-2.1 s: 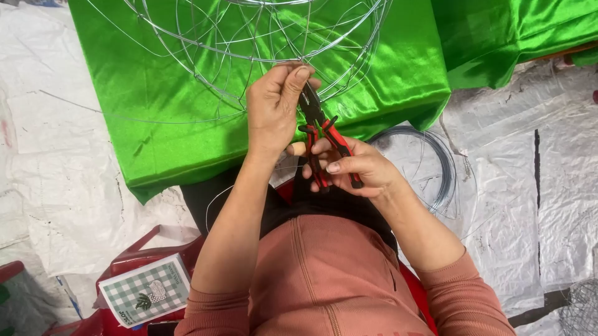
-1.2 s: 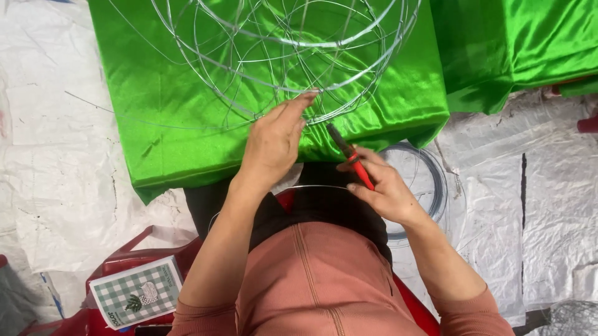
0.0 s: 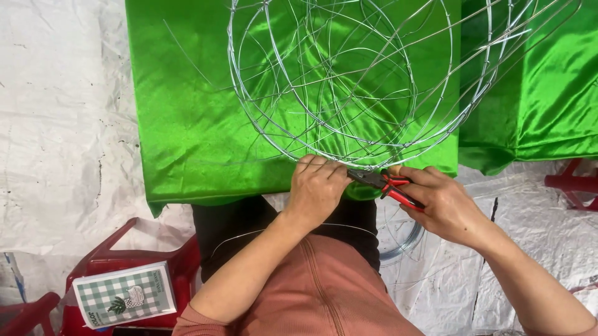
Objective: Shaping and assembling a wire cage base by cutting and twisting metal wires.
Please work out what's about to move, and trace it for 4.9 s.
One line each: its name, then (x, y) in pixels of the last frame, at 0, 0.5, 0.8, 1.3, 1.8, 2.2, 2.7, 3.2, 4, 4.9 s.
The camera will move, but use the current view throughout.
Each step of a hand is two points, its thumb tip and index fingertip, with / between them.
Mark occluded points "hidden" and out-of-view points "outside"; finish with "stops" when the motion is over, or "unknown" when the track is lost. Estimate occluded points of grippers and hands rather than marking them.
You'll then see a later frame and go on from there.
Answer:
wire cage frame: (350, 70) (356, 60) (354, 53) (369, 32) (352, 18) (366, 22) (364, 32) (380, 21) (402, 10) (393, 7)
red and black pliers: (385, 183) (390, 179) (391, 177) (497, 135) (409, 134) (410, 137) stops
left hand: (351, 177)/(344, 171) (357, 174)/(350, 168) (355, 167)/(347, 169) (380, 119)/(370, 124) (361, 99)/(357, 104) (371, 127)/(375, 121) (357, 128)/(366, 140) (365, 85)/(382, 59) (328, 31)/outside (368, 6)/outside
right hand: (402, 205)/(396, 192) (408, 203)/(400, 189) (409, 207)/(395, 186) (452, 155)/(468, 140) (398, 153)/(414, 143) (397, 117)/(392, 95) (389, 84)/(374, 111) (406, 134)/(406, 112) (345, 142)/(359, 98) (357, 149)/(358, 141)

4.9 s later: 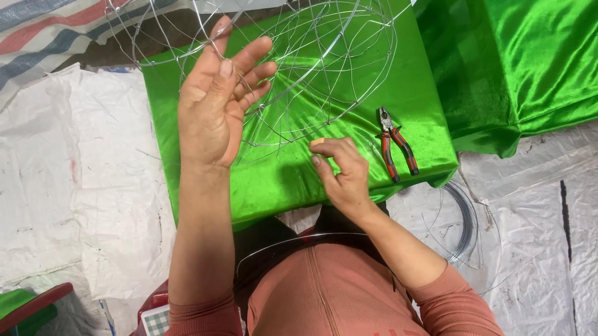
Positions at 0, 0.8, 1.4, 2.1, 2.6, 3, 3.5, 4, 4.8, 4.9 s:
wire cage frame: (266, 51) (268, 53) (274, 54) (289, 55) (287, 68) (292, 86) (309, 94) (305, 106) (287, 119) (284, 118)
left hand: (230, 61)/(228, 23) (270, 101)/(231, 37) (279, 98)/(261, 45) (300, 141)/(281, 114) (308, 140)/(296, 137) (305, 155)/(301, 152) (316, 166)/(313, 168) (317, 168)/(315, 170) (331, 169)/(329, 150) (330, 163)/(328, 156)
right hand: (313, 157)/(311, 151) (273, 139)/(261, 132) (269, 138)/(267, 142) (277, 89)/(269, 101) (285, 110)/(279, 112) (300, 134)/(294, 123) (317, 159)/(306, 156) (312, 162)/(309, 160) (319, 165)/(318, 179) (315, 168)/(318, 179)

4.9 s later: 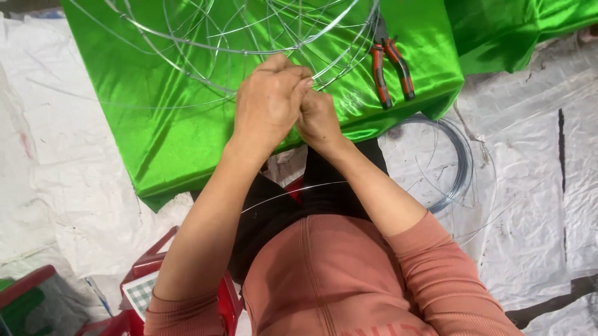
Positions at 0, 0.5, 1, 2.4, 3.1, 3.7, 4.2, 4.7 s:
wire cage frame: (248, 33) (235, 19) (235, 14) (277, 9) outside outside outside outside
red and black pliers: (388, 58) (388, 58) (388, 58) (385, 56) (368, 63) stops
left hand: (311, 80)/(308, 73) (291, 95)/(288, 93) (285, 90)/(288, 83) (248, 126)/(228, 100) (263, 113)/(249, 84) (268, 119)/(256, 87) (274, 121)/(265, 99) (243, 112)/(237, 98)
right hand: (295, 99)/(300, 113) (330, 96)/(331, 83) (333, 69)/(325, 62) (379, 51)/(393, 5) (234, 141)/(223, 142) (209, 69)/(217, 67) (226, 49)/(243, 65) (209, 12)/(226, 16)

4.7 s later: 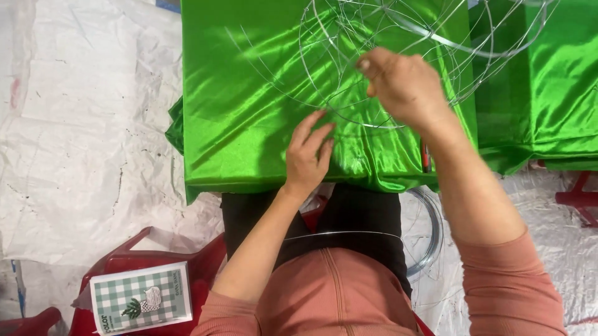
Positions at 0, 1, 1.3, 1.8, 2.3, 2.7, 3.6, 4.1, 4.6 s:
wire cage frame: (411, 42) (420, 35) (425, 29) (419, 29) (406, 44) (391, 54) stops
red and black pliers: (426, 155) (426, 155) (426, 155) (426, 155) (426, 155) (426, 155) (423, 139) (444, 156) (396, 142)
left hand: (330, 137)/(333, 125) (358, 83)/(359, 77) (371, 56)/(389, 75) (364, 68)/(379, 89) (333, 88)/(340, 76) (274, 138)/(289, 126) (347, 166)/(350, 141) (344, 158)/(349, 134) (344, 158)/(349, 135)
right hand: (362, 61)/(360, 65) (401, 17)/(411, 36) outside outside/(426, 14) (460, 113)/(460, 108) (426, 143)/(427, 137) (427, 139)/(447, 114) (448, 161)/(456, 144) (398, 153)/(407, 140)

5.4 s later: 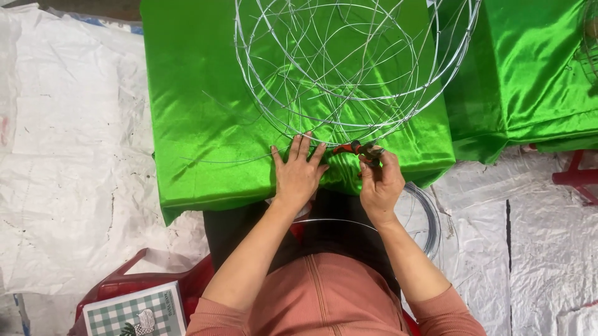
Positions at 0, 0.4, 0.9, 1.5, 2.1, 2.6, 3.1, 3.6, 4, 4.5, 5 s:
wire cage frame: (350, 61) (350, 61) (350, 61) (350, 61) (350, 61) (350, 61) (338, 49) (305, 54) (225, 61) (258, 60) (258, 60)
red and black pliers: (360, 150) (361, 147) (361, 138) (361, 140) (359, 143) (360, 141) (393, 157) (433, 156) (415, 132) (366, 101) (363, 102)
green satin tablecloth: (299, 98) (299, 98) (299, 98) (299, 98) (299, 98) (299, 98) (299, 98) (310, 95) (313, 105) (325, 94) (323, 100)
left hand: (327, 167)/(323, 147) (333, 169)/(326, 149) (332, 168)/(326, 148) (332, 168)/(326, 148) (331, 169)/(326, 148) (332, 169)/(327, 148) (342, 127)/(332, 108) (194, 61)/(208, 53) (99, 37)/(108, 40) (169, 166)/(143, 164) (351, 172)/(347, 155)
right hand: (364, 161)/(375, 150) (360, 154)/(373, 146) (352, 143)/(368, 136) (350, 143)/(366, 137) (349, 146)/(364, 142) (349, 143)/(363, 140) (390, 159)/(404, 147) (428, 158)/(451, 146) (413, 134)/(429, 122) (364, 108)/(372, 92) (357, 109)/(364, 94)

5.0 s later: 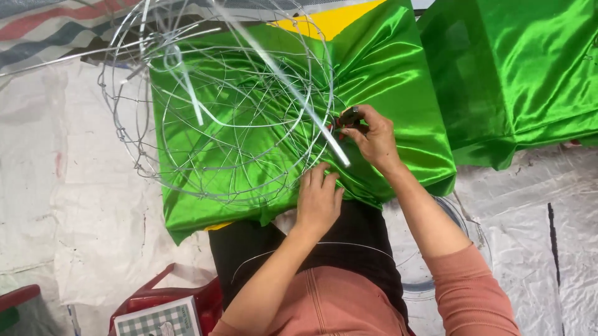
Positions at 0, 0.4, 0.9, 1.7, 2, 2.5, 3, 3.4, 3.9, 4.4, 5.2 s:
wire cage frame: (220, 107) (220, 107) (220, 107) (229, 86) (216, 35) (235, 100) (243, 115) (243, 126) (241, 115) outside (145, 95)
red and black pliers: (346, 121) (343, 122) (379, 112) (369, 128) stops
green satin tablecloth: (304, 124) (305, 125) (300, 120) (300, 120) (300, 120) (300, 120) (309, 112) (309, 112) (310, 105) (315, 121) (321, 113)
left hand: (340, 190)/(335, 174) (333, 197)/(327, 181) (294, 230)/(297, 214) (129, 146)/(149, 131) (106, 98)/(137, 110) (148, 149)/(165, 136) (203, 188)/(175, 174) (205, 195)/(185, 172) (196, 181)/(161, 156) (193, 15)/outside outside
right hand: (339, 130)/(344, 115) (339, 130)/(343, 117) (379, 114)/(380, 102) (323, 103)/(330, 83) (326, 70)/(343, 42) (364, 45)/(355, 34) (332, 20)/(337, 2) outside (363, 58)/(368, 45) (329, 72)/(322, 60) (315, 64)/(317, 33)

